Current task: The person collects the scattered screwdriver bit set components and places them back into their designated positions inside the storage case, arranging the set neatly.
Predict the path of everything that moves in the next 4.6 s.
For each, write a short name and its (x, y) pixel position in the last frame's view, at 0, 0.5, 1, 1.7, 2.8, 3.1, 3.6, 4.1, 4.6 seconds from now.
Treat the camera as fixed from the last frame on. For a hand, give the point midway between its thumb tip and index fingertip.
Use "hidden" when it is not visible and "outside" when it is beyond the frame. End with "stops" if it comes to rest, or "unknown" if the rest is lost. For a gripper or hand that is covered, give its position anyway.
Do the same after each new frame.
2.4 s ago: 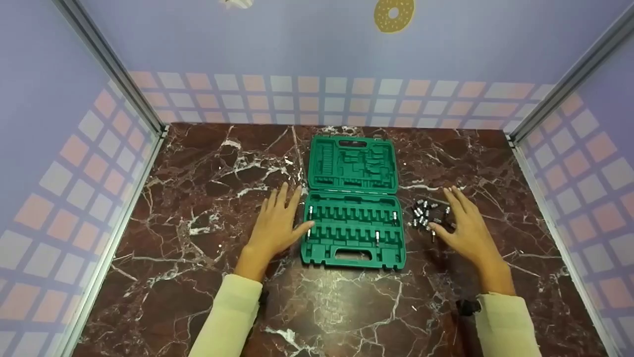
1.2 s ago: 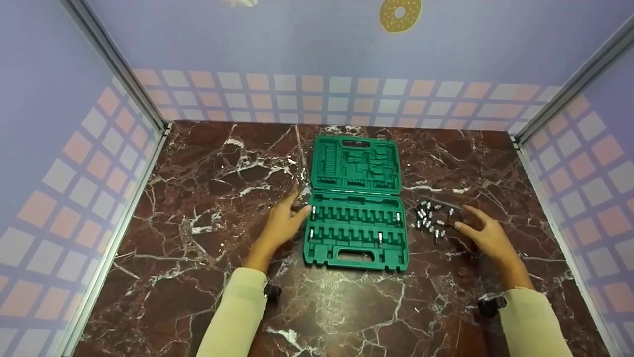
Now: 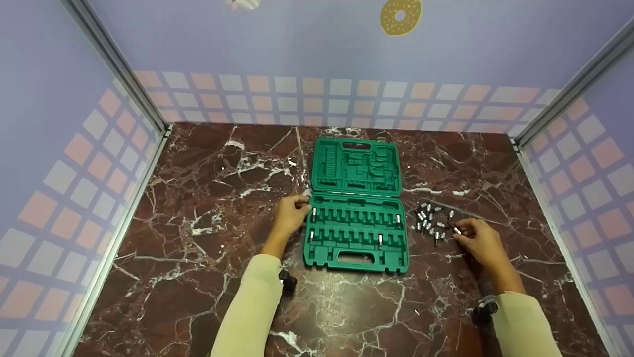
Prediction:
silver socket bit with black tip: (457, 230) (457, 231) (458, 229) (441, 219) (377, 211) (365, 209) (341, 210) (329, 211) (322, 212)
right hand: (451, 226) (453, 226) (454, 223) (435, 214) (371, 206) (359, 204) (337, 204) (324, 206) (317, 206)

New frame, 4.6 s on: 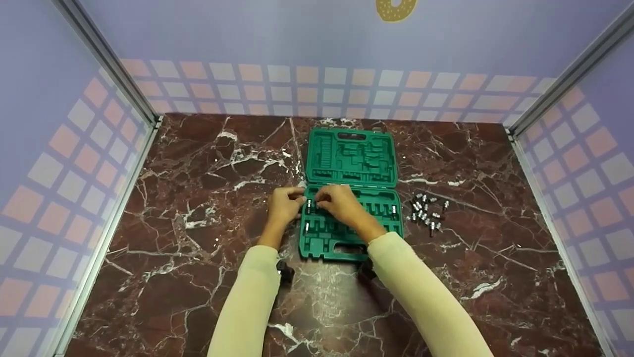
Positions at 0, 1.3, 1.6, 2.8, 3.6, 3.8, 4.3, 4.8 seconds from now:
right hand: (312, 198) (312, 194) (313, 195) (334, 191) (389, 178) (400, 179) (427, 186) (444, 192)

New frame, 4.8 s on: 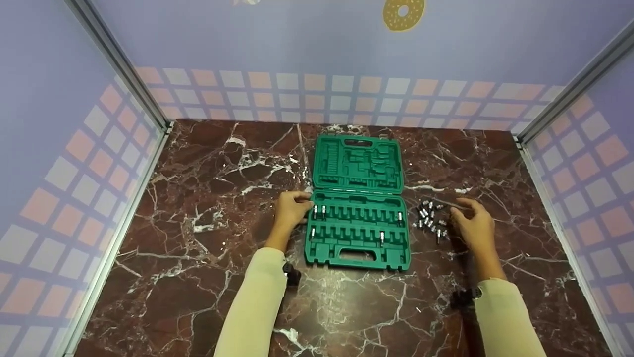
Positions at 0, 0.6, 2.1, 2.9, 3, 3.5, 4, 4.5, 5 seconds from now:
silver socket bit with black tip: (453, 211) (454, 210) (452, 207) (428, 204) (424, 204) (398, 206) (379, 208) (354, 209) (341, 207)
right hand: (451, 199) (449, 205) (447, 201) (421, 198) (417, 198) (394, 200) (374, 203) (350, 204) (337, 203)

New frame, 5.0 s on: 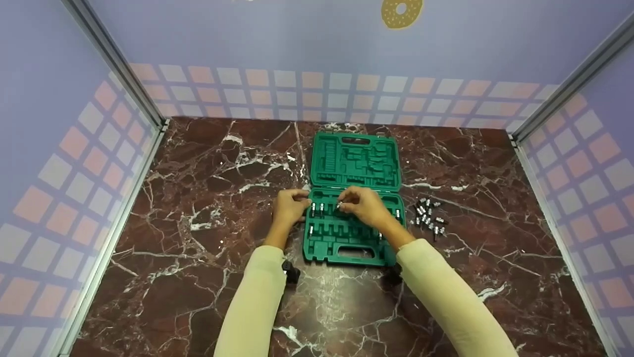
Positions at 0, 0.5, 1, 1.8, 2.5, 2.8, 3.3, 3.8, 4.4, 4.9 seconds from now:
right hand: (335, 200) (327, 202) (324, 202) (326, 199) (326, 199) (327, 199) (330, 199) (346, 197) (380, 188) (403, 185)

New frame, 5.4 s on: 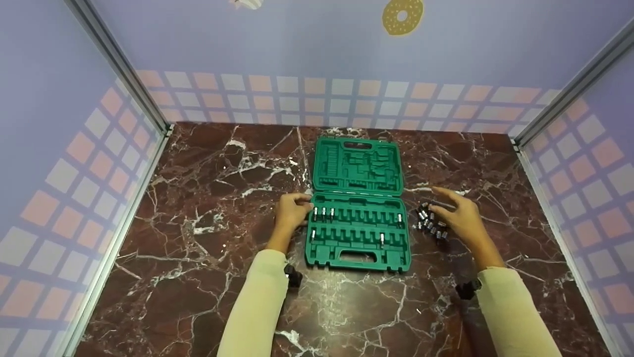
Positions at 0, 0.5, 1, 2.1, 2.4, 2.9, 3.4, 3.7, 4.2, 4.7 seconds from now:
silver socket bit with black tip: (439, 209) (439, 209) (439, 209) (440, 206) (437, 202) (424, 196) (403, 196) (387, 201) (366, 207) (349, 209)
right hand: (428, 194) (436, 202) (432, 204) (435, 201) (431, 196) (419, 191) (398, 191) (384, 196) (361, 201) (344, 205)

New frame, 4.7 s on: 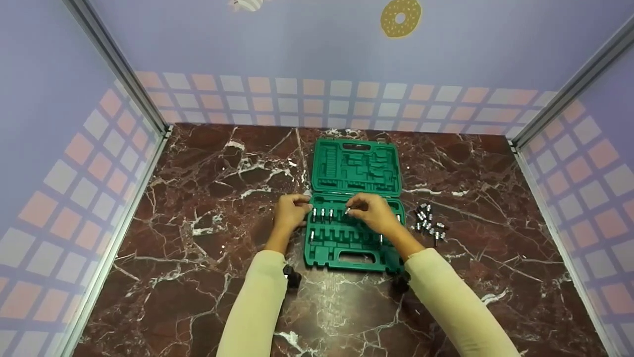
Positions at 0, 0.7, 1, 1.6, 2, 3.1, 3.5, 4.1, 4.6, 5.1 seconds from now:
right hand: (343, 206) (335, 208) (334, 208) (335, 205) (335, 205) (353, 203) (371, 200) (403, 201) (426, 204) (436, 211)

